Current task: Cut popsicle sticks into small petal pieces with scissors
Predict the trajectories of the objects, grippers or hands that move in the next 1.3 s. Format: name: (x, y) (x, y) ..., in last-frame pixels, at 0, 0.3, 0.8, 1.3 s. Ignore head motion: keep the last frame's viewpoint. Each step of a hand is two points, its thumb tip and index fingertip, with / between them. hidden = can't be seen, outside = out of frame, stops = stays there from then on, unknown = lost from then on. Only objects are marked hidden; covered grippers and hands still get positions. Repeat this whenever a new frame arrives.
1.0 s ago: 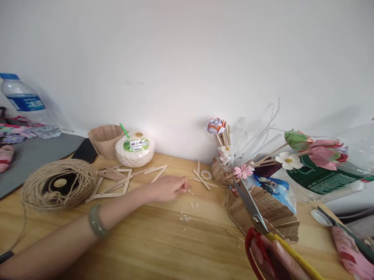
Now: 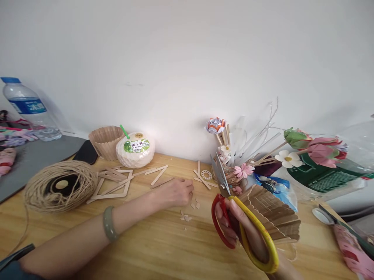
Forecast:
scissors with red and yellow handles: (229, 198) (226, 202) (219, 218) (218, 219)
left hand: (189, 195)/(188, 201) (198, 186)/(201, 188) (206, 188)/(201, 190) (209, 191)/(203, 197)
right hand: (226, 199)/(222, 222) (222, 206)/(224, 228) (219, 230)/(214, 237) (216, 233)/(212, 238)

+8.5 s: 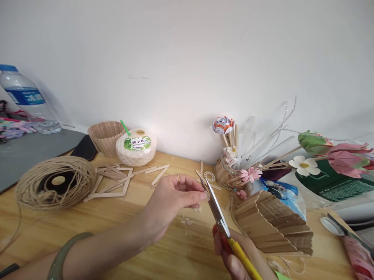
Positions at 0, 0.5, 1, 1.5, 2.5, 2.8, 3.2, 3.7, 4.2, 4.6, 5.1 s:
scissors with red and yellow handles: (227, 235) (226, 235) (235, 228) (244, 222) (251, 214) (254, 214) (256, 214) (252, 212) (246, 214) (235, 219) (228, 232)
small wooden petal piece: (207, 195) (207, 196) (206, 195) (206, 193) (190, 206) hidden hidden hidden hidden hidden hidden
small wooden petal piece: hidden hidden hidden hidden hidden hidden hidden hidden (196, 194) (202, 197) (207, 198)
left hand: (210, 196)/(203, 192) (209, 195)/(201, 193) (210, 195)/(202, 194) (206, 194)/(205, 189) (189, 205)/(190, 208) (185, 189)/(186, 190) (178, 189)/(179, 189) (186, 212)/(185, 220) (196, 195)/(193, 197) (205, 199)/(205, 192) (212, 197)/(204, 197)

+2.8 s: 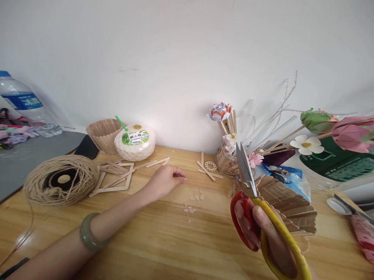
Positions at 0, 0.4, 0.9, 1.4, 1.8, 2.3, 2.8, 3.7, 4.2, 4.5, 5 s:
scissors with red and yellow handles: (254, 197) (256, 196) (252, 195) (246, 197) (236, 203) (228, 215) stops
small wooden petal piece: hidden hidden hidden (196, 183) (201, 184) (204, 183) stops
left hand: (186, 180)/(187, 180) (179, 180)/(181, 180) (189, 201)/(188, 208) (197, 184)/(194, 186) (204, 185)/(204, 179) (209, 182)/(202, 183) (211, 186)/(204, 188) stops
right hand: (248, 205)/(257, 246) (250, 201)/(258, 242) (245, 201)/(255, 240) (240, 203)/(240, 226) (229, 208)/(232, 228) (223, 231)/(222, 236) (221, 236)/(217, 233) (222, 236)/(222, 236) (222, 238)/(227, 237) stops

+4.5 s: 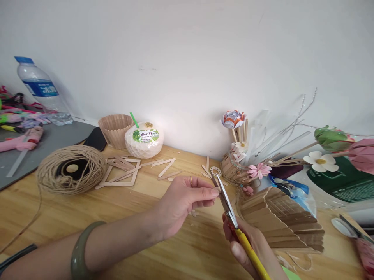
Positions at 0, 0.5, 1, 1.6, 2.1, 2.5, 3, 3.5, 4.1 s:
scissors with red and yellow handles: (235, 226) (235, 225) (235, 227) (261, 210) (258, 209) (259, 206) (257, 208) (251, 210) (238, 215)
small wooden petal piece: (219, 191) (219, 191) (218, 191) (201, 192) (198, 197) hidden hidden hidden hidden
shortened popsicle stick: (171, 180) (171, 180) hidden hidden hidden hidden (179, 181) (190, 184) (206, 184)
left hand: (223, 193)/(217, 195) (224, 193)/(218, 195) (223, 192)/(218, 193) (204, 192)/(202, 193) (196, 196)/(202, 198) (193, 192)/(194, 194) (177, 183)/(181, 181) (194, 186)/(192, 184) (216, 190)/(206, 181)
right hand: (231, 244)/(234, 245) (231, 246)/(235, 245) (228, 243)/(236, 247) (253, 217)/(253, 243) (253, 215)/(253, 238) (251, 213)/(252, 238) (251, 213)/(252, 239) (245, 215)/(245, 237) (229, 223)/(232, 239)

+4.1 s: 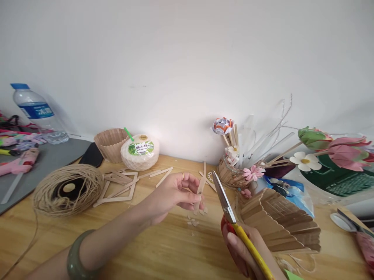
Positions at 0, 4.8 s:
shortened popsicle stick: (199, 194) (178, 220)
left hand: (208, 199)/(200, 190) (180, 217)/(188, 217)

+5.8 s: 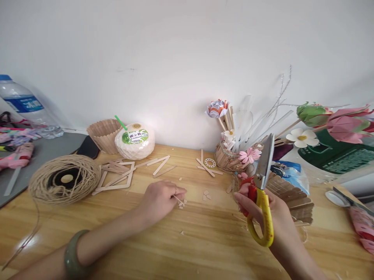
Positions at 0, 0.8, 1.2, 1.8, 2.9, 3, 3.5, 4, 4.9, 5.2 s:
scissors with red and yellow handles: (260, 188) (266, 186) (264, 187) (261, 188) (266, 188) (267, 188) (268, 188) (280, 190) (284, 187) (328, 195)
shortened popsicle stick: (179, 200) (175, 180) (176, 187) (173, 177) (198, 178) (201, 176) (212, 175) (191, 168) hidden hidden
left hand: (179, 192)/(186, 193) (176, 179)/(182, 181) (179, 185)/(185, 188) (180, 178)/(182, 180) (201, 181)/(205, 181) (203, 182)/(207, 180) (212, 176)/(215, 178) (193, 165)/(191, 174) (205, 242)/(204, 263) (229, 264)/(231, 273)

